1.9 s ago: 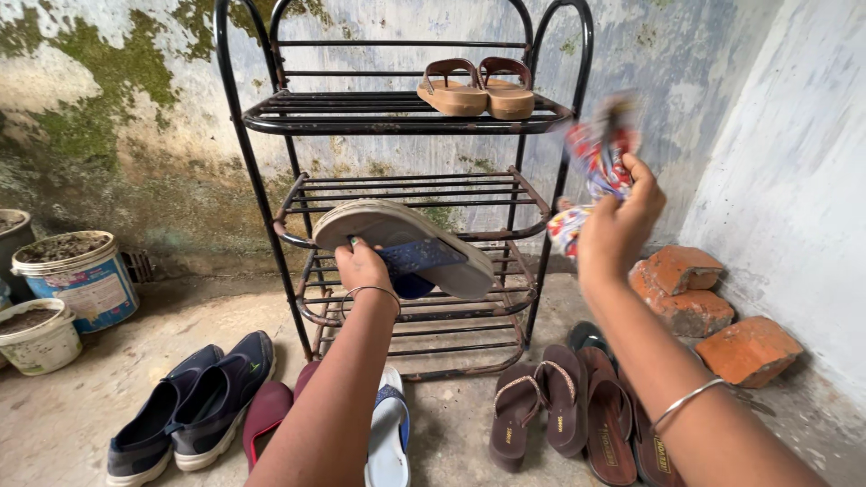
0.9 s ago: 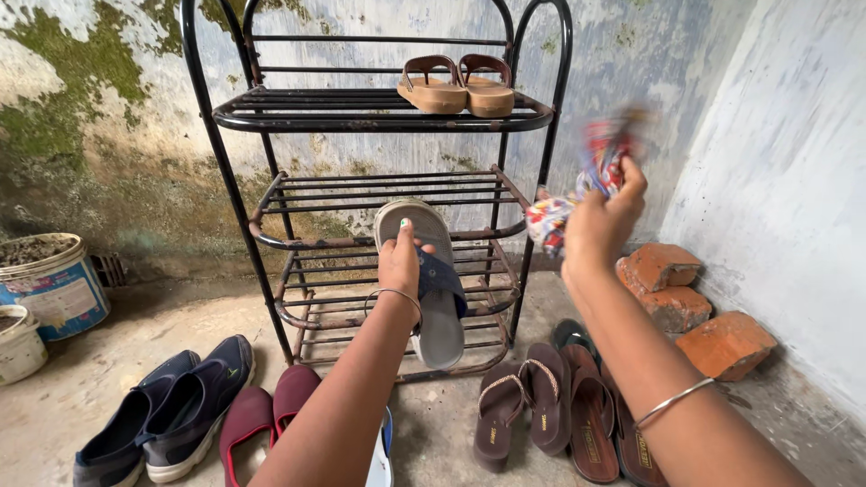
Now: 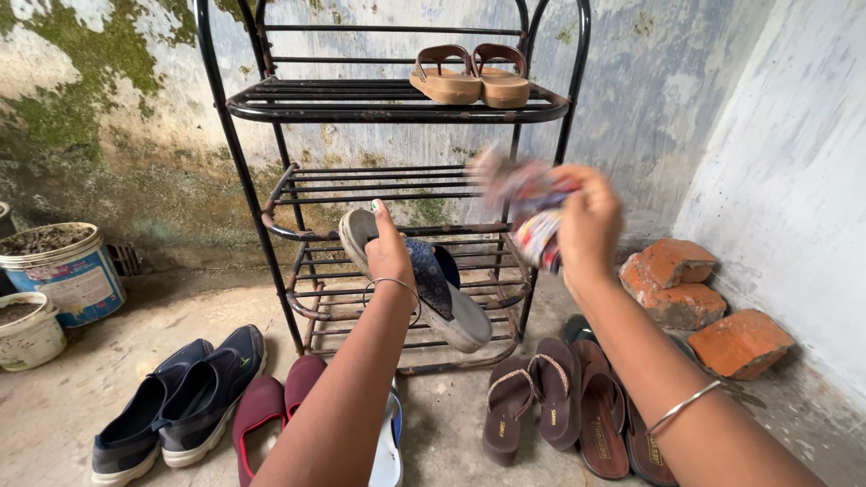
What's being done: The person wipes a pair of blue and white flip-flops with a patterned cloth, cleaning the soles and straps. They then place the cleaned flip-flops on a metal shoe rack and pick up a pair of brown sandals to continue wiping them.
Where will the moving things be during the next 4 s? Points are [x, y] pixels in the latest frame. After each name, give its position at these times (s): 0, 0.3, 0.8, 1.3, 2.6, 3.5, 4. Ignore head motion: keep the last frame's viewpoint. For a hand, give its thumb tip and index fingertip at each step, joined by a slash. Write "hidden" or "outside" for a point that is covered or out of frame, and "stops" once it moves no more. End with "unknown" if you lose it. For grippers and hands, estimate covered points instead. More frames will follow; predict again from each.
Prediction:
blue and white flip-flop: [418, 279] [415, 265] [403, 265] [451, 283] [424, 260] [410, 255] [431, 257]
colorful patterned cloth: [528, 207] [496, 289] [506, 330] [504, 277] [505, 312] [652, 176] [629, 181]
left hand: [376, 204]/[406, 241] [359, 198]/[396, 232] [348, 203]/[365, 229] [450, 218]/[436, 221] [452, 216]/[462, 230] [458, 273]/[449, 272] [459, 298]/[451, 292]
right hand: [571, 197]/[555, 175] [499, 271]/[469, 262] [516, 304]/[496, 305] [479, 292]/[481, 238] [476, 293]/[482, 260] [642, 182]/[665, 154] [618, 194]/[641, 158]

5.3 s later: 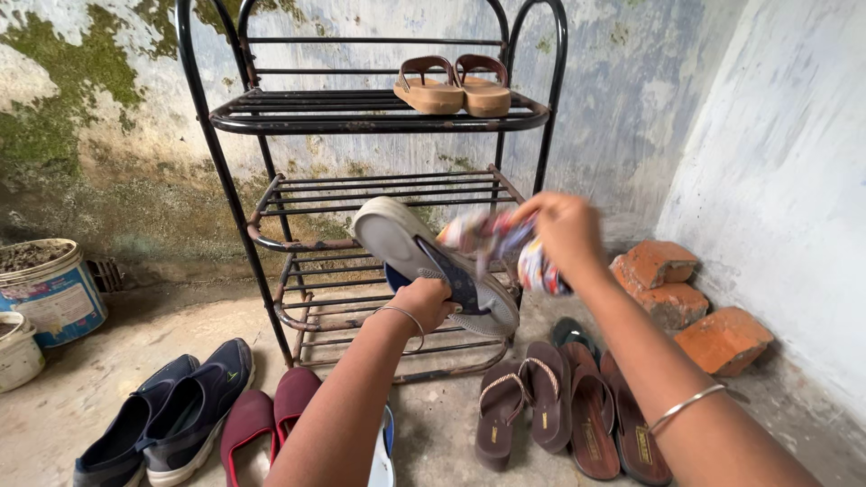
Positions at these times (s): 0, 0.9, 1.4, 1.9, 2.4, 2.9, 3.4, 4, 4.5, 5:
blue and white flip-flop: [434, 269] [419, 260] [409, 271] [424, 270] [424, 278] [459, 289] [508, 298] [452, 306] [447, 286] [407, 249]
colorful patterned cloth: [507, 243] [520, 284] [509, 290] [508, 281] [520, 341] [508, 285] [527, 242] [535, 263] [534, 237] [499, 256]
left hand: [454, 310]/[444, 308] [460, 284]/[447, 287] [446, 247]/[451, 259] [450, 235]/[459, 250] [431, 241]/[445, 248] [469, 223]/[491, 238] [505, 243]/[495, 238] [440, 253]/[433, 258] [418, 242]/[416, 245] [374, 233]/[378, 235]
right hand: [544, 219]/[516, 224] [539, 257]/[513, 262] [518, 262]/[492, 264] [522, 253]/[501, 252] [510, 298]/[486, 302] [481, 289]/[500, 260] [529, 273]/[535, 244] [536, 253]/[527, 227] [566, 240]/[547, 212] [528, 249]/[507, 235]

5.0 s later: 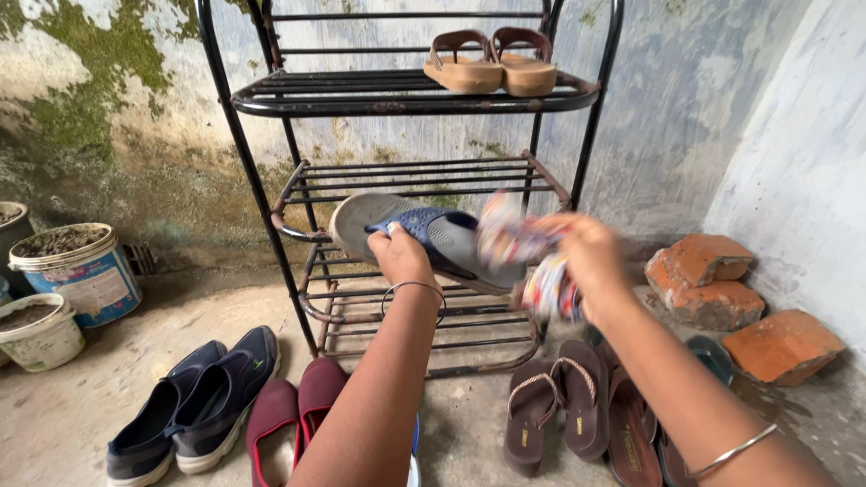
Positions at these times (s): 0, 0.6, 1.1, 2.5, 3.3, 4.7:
blue and white flip-flop: [429, 243] [478, 260] [407, 254] [474, 285] [479, 294] [499, 275]
colorful patterned cloth: [530, 253] [500, 281] [613, 234] [599, 203] [564, 286] [571, 282]
left hand: [393, 226]/[398, 228] [456, 227]/[464, 228] [366, 231]/[370, 231] [474, 264]/[459, 253] [501, 280]/[462, 259] [473, 229]/[484, 235]
right hand: [564, 246]/[541, 230] [499, 295]/[481, 275] [636, 232]/[633, 208] [654, 197]/[644, 169] [568, 256]/[544, 237] [554, 240]/[557, 239]

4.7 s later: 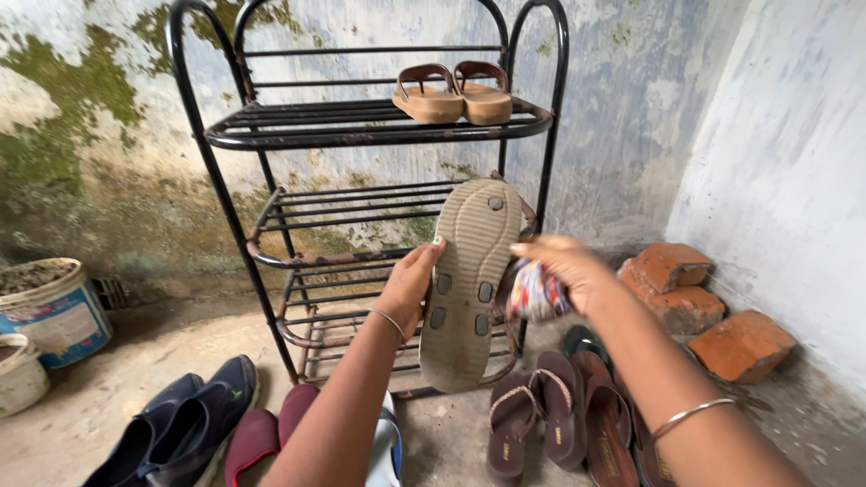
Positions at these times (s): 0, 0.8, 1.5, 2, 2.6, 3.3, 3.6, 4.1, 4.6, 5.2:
blue and white flip-flop: [468, 284] [474, 287] [444, 259] [452, 298] [440, 288] [487, 281] [508, 281] [461, 340] [448, 346] [421, 355]
colorful patterned cloth: [536, 288] [568, 201] [578, 236] [610, 187] [526, 255] [532, 236] [556, 290] [583, 236] [577, 215] [512, 304]
left hand: [441, 241]/[453, 247] [452, 247]/[460, 258] [403, 223]/[415, 225] [437, 268]/[410, 256] [436, 268]/[412, 239] [528, 255]/[509, 239] [494, 268]/[458, 242] [459, 315]/[434, 314] [448, 314]/[420, 316] [413, 324]/[398, 343]
right hand: [518, 249]/[522, 249] [559, 183]/[553, 142] [606, 238]/[586, 219] [613, 190]/[632, 155] [519, 248]/[520, 217] [521, 260]/[532, 246] [542, 269]/[552, 251] [603, 234]/[616, 215] [582, 221]/[586, 196] [516, 304]/[494, 275]

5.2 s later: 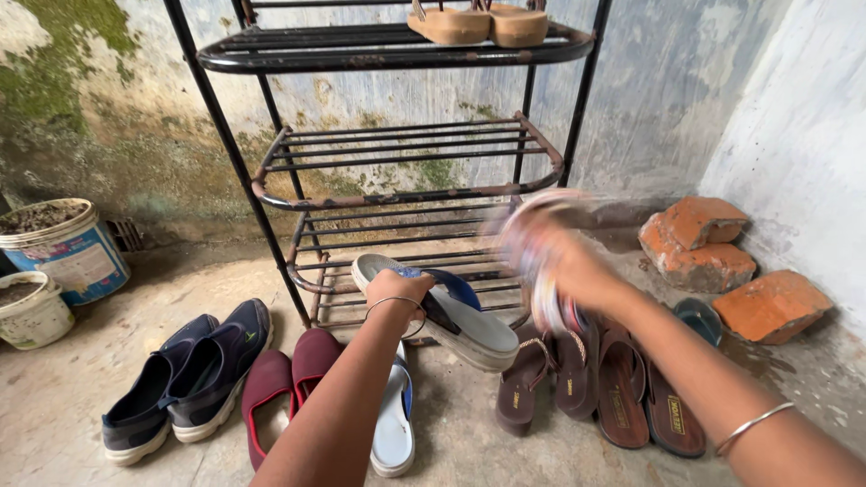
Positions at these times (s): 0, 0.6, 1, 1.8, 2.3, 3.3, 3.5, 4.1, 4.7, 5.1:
blue and white flip-flop: [438, 311] [450, 337] [461, 328] [473, 338] [474, 359] [459, 395] [456, 401] [447, 384] [451, 392] [477, 364]
blue and white flip-flop: [392, 406] [392, 406] [392, 406] [392, 406] [392, 406] [392, 406] [392, 406] [401, 399] [404, 404] [427, 377]
colorful patterned cloth: [541, 260] [504, 323] [519, 336] [581, 257] [556, 286] [515, 330] stops
left hand: [430, 279]/[414, 298] [453, 314]/[429, 314] [460, 295]/[436, 311] [474, 317]/[449, 313] [474, 340]/[454, 333] [448, 371]/[434, 360] [448, 367]/[431, 357] [401, 378]/[384, 359] [385, 390]/[382, 384] [390, 386]/[394, 377]
right hand: [544, 261]/[521, 228] [519, 295]/[496, 291] [519, 313]/[502, 313] [585, 262]/[594, 239] [557, 285]/[556, 266] [480, 347]/[481, 347] [453, 365]/[463, 357] [455, 361]/[458, 347] [472, 373]/[473, 359] [502, 342]/[490, 336]

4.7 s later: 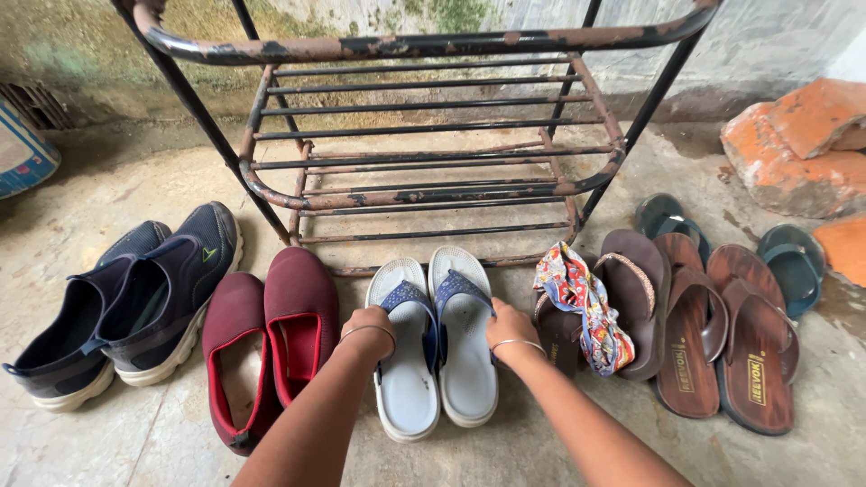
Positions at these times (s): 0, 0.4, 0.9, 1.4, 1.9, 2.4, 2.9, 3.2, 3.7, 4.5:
blue and white flip-flop: [464, 335] [510, 318] [624, 284] outside hidden hidden hidden outside outside outside
blue and white flip-flop: [405, 349] [436, 332] [509, 311] hidden hidden hidden hidden outside outside outside
left hand: [380, 333]/[377, 323] [384, 344]/[390, 328] [451, 239]/[435, 264] unknown
right hand: [494, 315]/[495, 296] [548, 290]/[529, 278] [672, 225]/[642, 226] outside unknown

